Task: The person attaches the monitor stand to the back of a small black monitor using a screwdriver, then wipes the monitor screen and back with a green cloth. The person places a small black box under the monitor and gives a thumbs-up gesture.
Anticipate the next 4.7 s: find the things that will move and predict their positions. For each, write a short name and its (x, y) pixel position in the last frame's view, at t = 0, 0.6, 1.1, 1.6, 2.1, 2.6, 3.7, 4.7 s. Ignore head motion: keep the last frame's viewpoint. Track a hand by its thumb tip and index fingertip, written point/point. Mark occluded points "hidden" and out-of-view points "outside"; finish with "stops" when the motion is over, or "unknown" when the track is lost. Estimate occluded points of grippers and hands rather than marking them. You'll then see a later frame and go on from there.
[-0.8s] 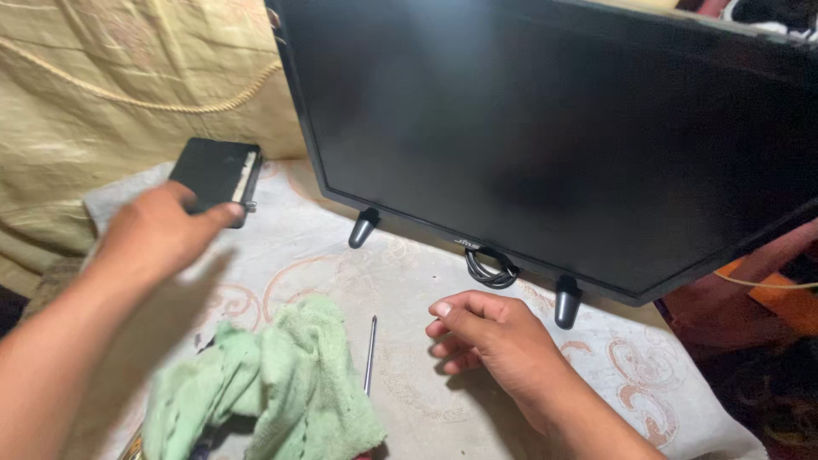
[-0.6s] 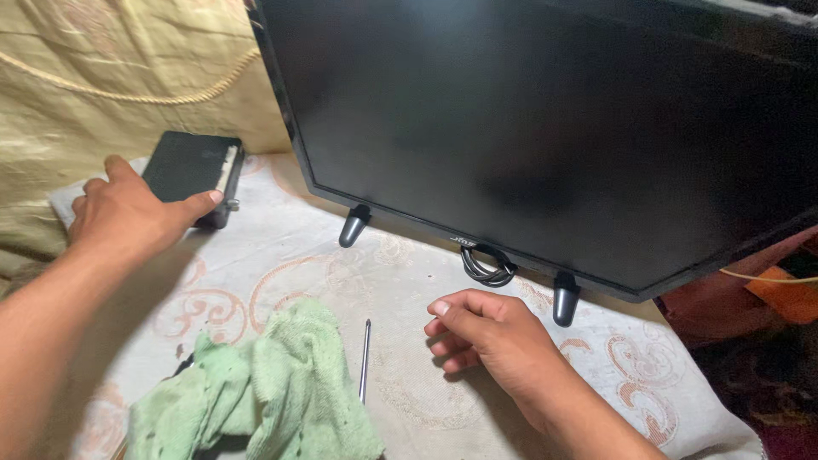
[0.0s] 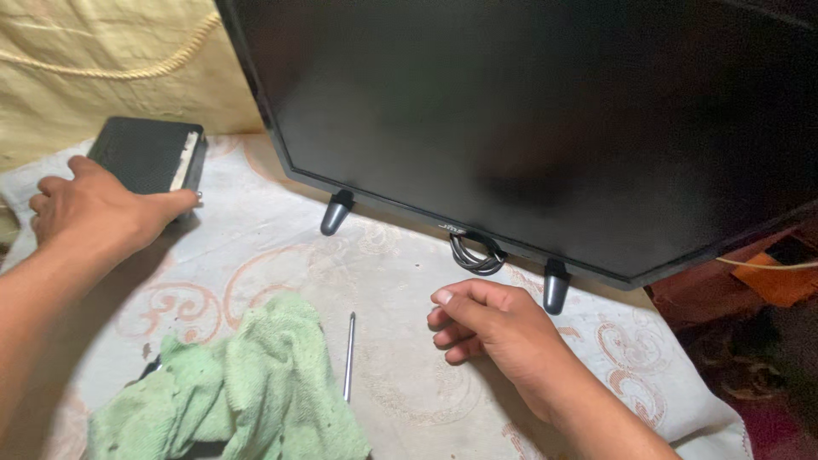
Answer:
small black box: (147, 165) (282, 224) (414, 288) (432, 276) (426, 269) (421, 257) (439, 255) (439, 255)
left hand: (191, 204)/(69, 167) (278, 255)/(240, 244) (365, 346)/(371, 222) (376, 290)/(376, 269) (381, 279)/(373, 260) (389, 272)/(374, 257) (401, 133)/(351, 263) (396, 134)/(344, 265)
right hand: (440, 289)/(431, 312) (433, 237)/(415, 271) (459, 267)/(439, 290) (466, 272)/(463, 308) (466, 274)/(477, 288) (440, 305)/(472, 272) (574, 159)/(529, 297) (590, 156)/(538, 292)

